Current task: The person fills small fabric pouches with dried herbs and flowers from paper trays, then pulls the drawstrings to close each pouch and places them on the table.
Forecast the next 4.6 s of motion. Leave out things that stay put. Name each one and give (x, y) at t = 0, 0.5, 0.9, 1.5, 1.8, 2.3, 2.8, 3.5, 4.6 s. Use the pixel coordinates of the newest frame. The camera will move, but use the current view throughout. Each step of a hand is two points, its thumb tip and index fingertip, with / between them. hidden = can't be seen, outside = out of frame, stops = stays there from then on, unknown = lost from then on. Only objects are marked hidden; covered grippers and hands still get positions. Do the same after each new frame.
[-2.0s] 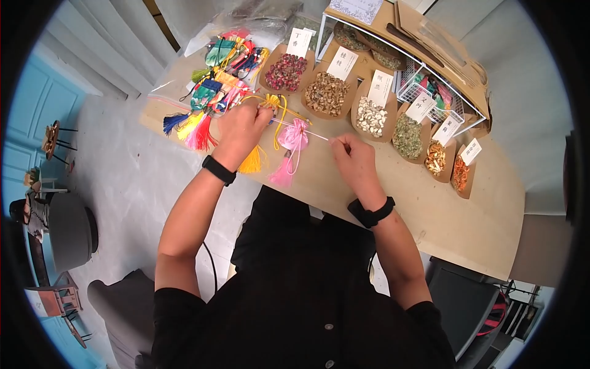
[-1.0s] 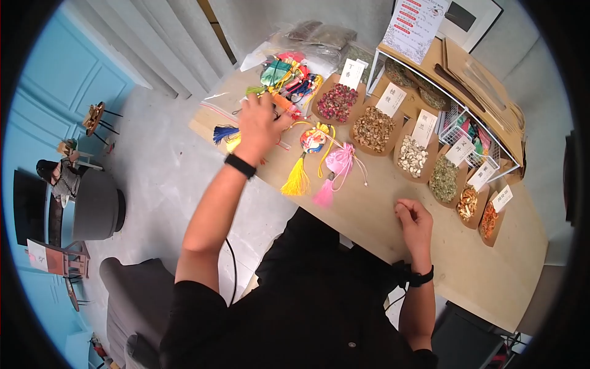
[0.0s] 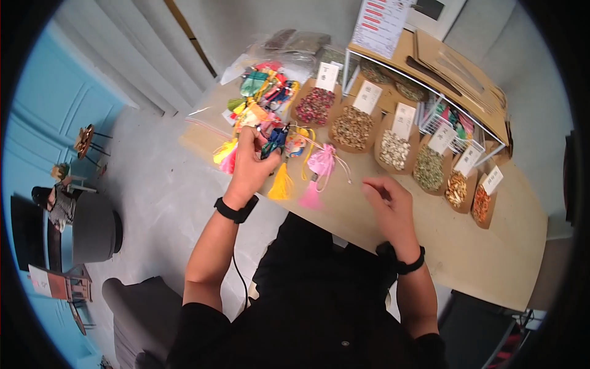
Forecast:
teal and navy pouch with navy tassel: (274, 142) (350, 181) (358, 189) (368, 195) (373, 185) (380, 185) (393, 183) (387, 182) (375, 189)
left hand: (275, 151)/(263, 141) (354, 189)/(344, 177) (344, 179)/(348, 167) (354, 180)/(358, 181) (354, 176)/(357, 174) (366, 185)/(369, 174) (390, 202)/(382, 158) (379, 190)/(375, 159) (377, 194)/(373, 163)
right hand: (366, 189)/(365, 182) (359, 181)/(356, 170) (374, 188)/(370, 181) (377, 207)/(374, 193) (396, 202)/(398, 183) (380, 199)/(389, 188) (384, 192)/(396, 187) (383, 194)/(390, 183) (381, 205)/(383, 199)

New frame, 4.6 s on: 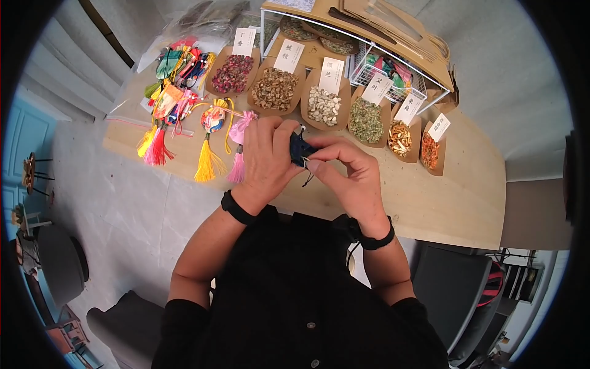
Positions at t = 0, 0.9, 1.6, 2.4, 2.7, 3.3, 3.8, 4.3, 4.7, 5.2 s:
teal and navy pouch with navy tassel: (300, 149) (295, 157) (297, 165) (300, 171) (296, 162) (313, 132) (316, 124) (319, 117) (321, 113) (318, 117)
pinch of white dried herb pieces: hidden hidden hidden hidden hidden hidden (325, 100) (336, 88) (329, 93) hidden
left hand: (308, 155)/(295, 121) (293, 157)/(290, 128) (300, 160)/(296, 136) (304, 173)/(294, 148) (305, 175)/(292, 144) (318, 147)/(297, 120) (322, 136)/(300, 113) (322, 131)/(300, 105) (330, 126)/(306, 104) (325, 128)/(302, 107)
right hand: (312, 167)/(312, 159) (308, 172)/(308, 166) (308, 182)/(305, 176) (306, 175)/(308, 169) (299, 168)/(300, 162) (331, 113)/(333, 90) (328, 112)/(325, 99) (334, 96)/(333, 87) (331, 99)/(327, 90) (337, 92)/(335, 85)

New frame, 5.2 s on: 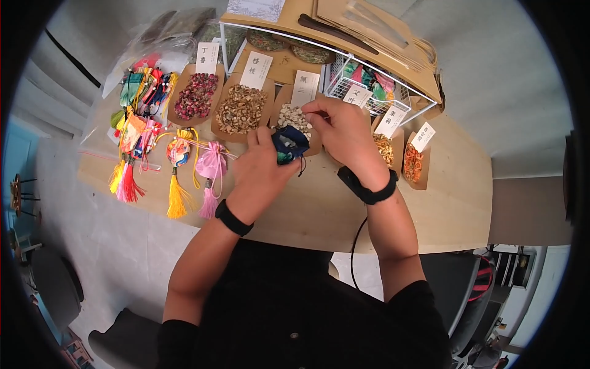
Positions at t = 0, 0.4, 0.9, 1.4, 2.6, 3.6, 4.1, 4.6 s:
teal and navy pouch with navy tassel: (289, 147) (278, 159) (281, 159) (284, 158) (292, 143) (287, 154) (292, 147) (290, 145)
left hand: (296, 158)/(270, 136) (285, 174)/(259, 147) (286, 173)/(263, 149) (288, 172)/(265, 148) (297, 156)/(273, 133) (290, 169)/(267, 147) (302, 162)/(275, 137) (296, 158)/(271, 130)
right hand: (308, 119)/(306, 109) (303, 144)/(298, 116) (301, 135)/(298, 121) (300, 132)/(297, 121) (310, 125)/(308, 116) (301, 132)/(300, 122) (304, 137)/(302, 126) (320, 127)/(317, 119)

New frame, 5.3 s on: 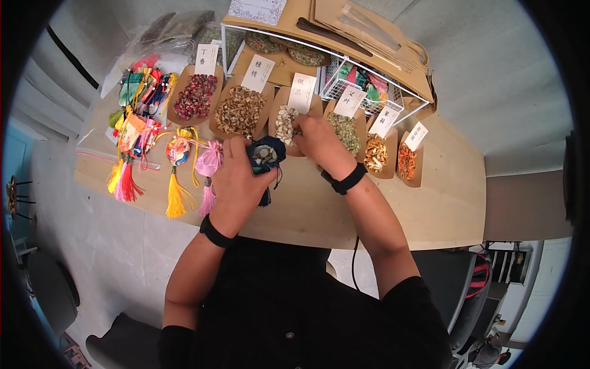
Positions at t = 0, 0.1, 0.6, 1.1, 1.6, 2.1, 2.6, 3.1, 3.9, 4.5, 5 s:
teal and navy pouch with navy tassel: (265, 157) (267, 156) (279, 151) (288, 149) (303, 165) (297, 188) (286, 223) (254, 233) (253, 179) stops
orange pouch with yellow tassel: (131, 132) (131, 132) (131, 132) (131, 132) (131, 132) (131, 132) (131, 132) (131, 132) (131, 132) (129, 125) (198, 171)
left hand: (269, 169)/(246, 144) (270, 170)/(248, 145) (283, 164)/(262, 142) (299, 164)/(270, 140) (306, 195)/(283, 149) (261, 170)/(274, 178) (227, 226)/(218, 230) (207, 208)/(199, 214) (134, 142)/(115, 129) (132, 135)/(119, 125) (187, 173)/(171, 144)
right hand: (300, 136)/(299, 131) (299, 136)/(297, 131) (304, 131)/(303, 124) (320, 153)/(319, 140) (324, 186)/(325, 182) (321, 196)/(322, 191) (348, 227)/(347, 227) (310, 226)/(308, 230) (305, 181)/(308, 176) (290, 204)/(290, 200) (259, 223)/(262, 199)

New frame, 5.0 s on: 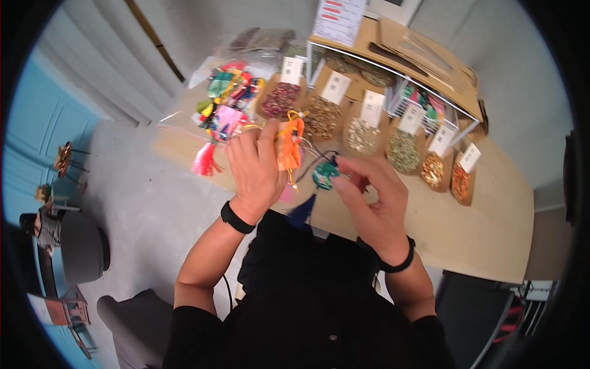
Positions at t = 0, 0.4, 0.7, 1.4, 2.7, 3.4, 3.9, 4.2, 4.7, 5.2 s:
orange pouch with yellow tassel: (289, 146) (378, 194) (396, 192) (408, 190) (398, 159) (407, 149) (407, 150) (409, 151) (409, 149) (404, 149)
pinch of green dried leaves: hidden hidden hidden hidden (406, 147) (421, 134) (414, 137) hidden hidden hidden
left hand: (278, 147)/(272, 119) (357, 185)/(371, 164) (388, 209)/(393, 164) (397, 202)/(395, 180) (395, 172)/(387, 149) (404, 163)/(393, 140) (404, 165)/(396, 138) (407, 164)/(397, 140) (407, 162)/(396, 140) (400, 163)/(392, 141)
right hand: (337, 183)/(342, 163) (375, 189)/(380, 178) (398, 195)/(402, 177) (410, 190)/(413, 174) (406, 155)/(407, 143) (417, 141)/(416, 133) (416, 146)/(412, 133) (419, 146)/(410, 133) (420, 146)/(420, 134) (407, 160)/(406, 145)

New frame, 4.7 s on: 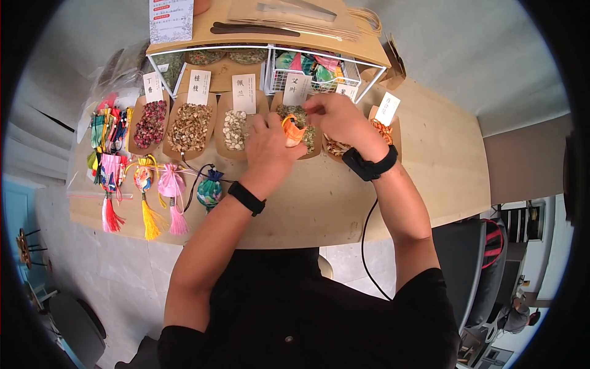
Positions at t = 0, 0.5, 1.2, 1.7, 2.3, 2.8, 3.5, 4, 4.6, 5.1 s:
orange pouch with yellow tassel: (293, 131) (287, 134) (291, 135) (301, 129) (300, 129) (294, 128) (284, 137) (300, 128) (293, 130) (289, 148)
left hand: (299, 145)/(277, 125) (290, 149)/(272, 127) (294, 151)/(272, 128) (302, 148)/(285, 119) (305, 147)/(284, 119) (302, 142)/(277, 118) (295, 148)/(267, 124) (309, 142)/(283, 119) (312, 137)/(277, 118) (311, 153)/(275, 132)
right hand: (310, 121)/(307, 106) (302, 140)/(296, 123) (303, 122)/(300, 113) (309, 115)/(305, 108) (309, 126)/(301, 114) (317, 113)/(310, 100) (304, 131)/(301, 125) (306, 116)/(304, 110) (326, 104)/(322, 96) (310, 142)/(304, 130)

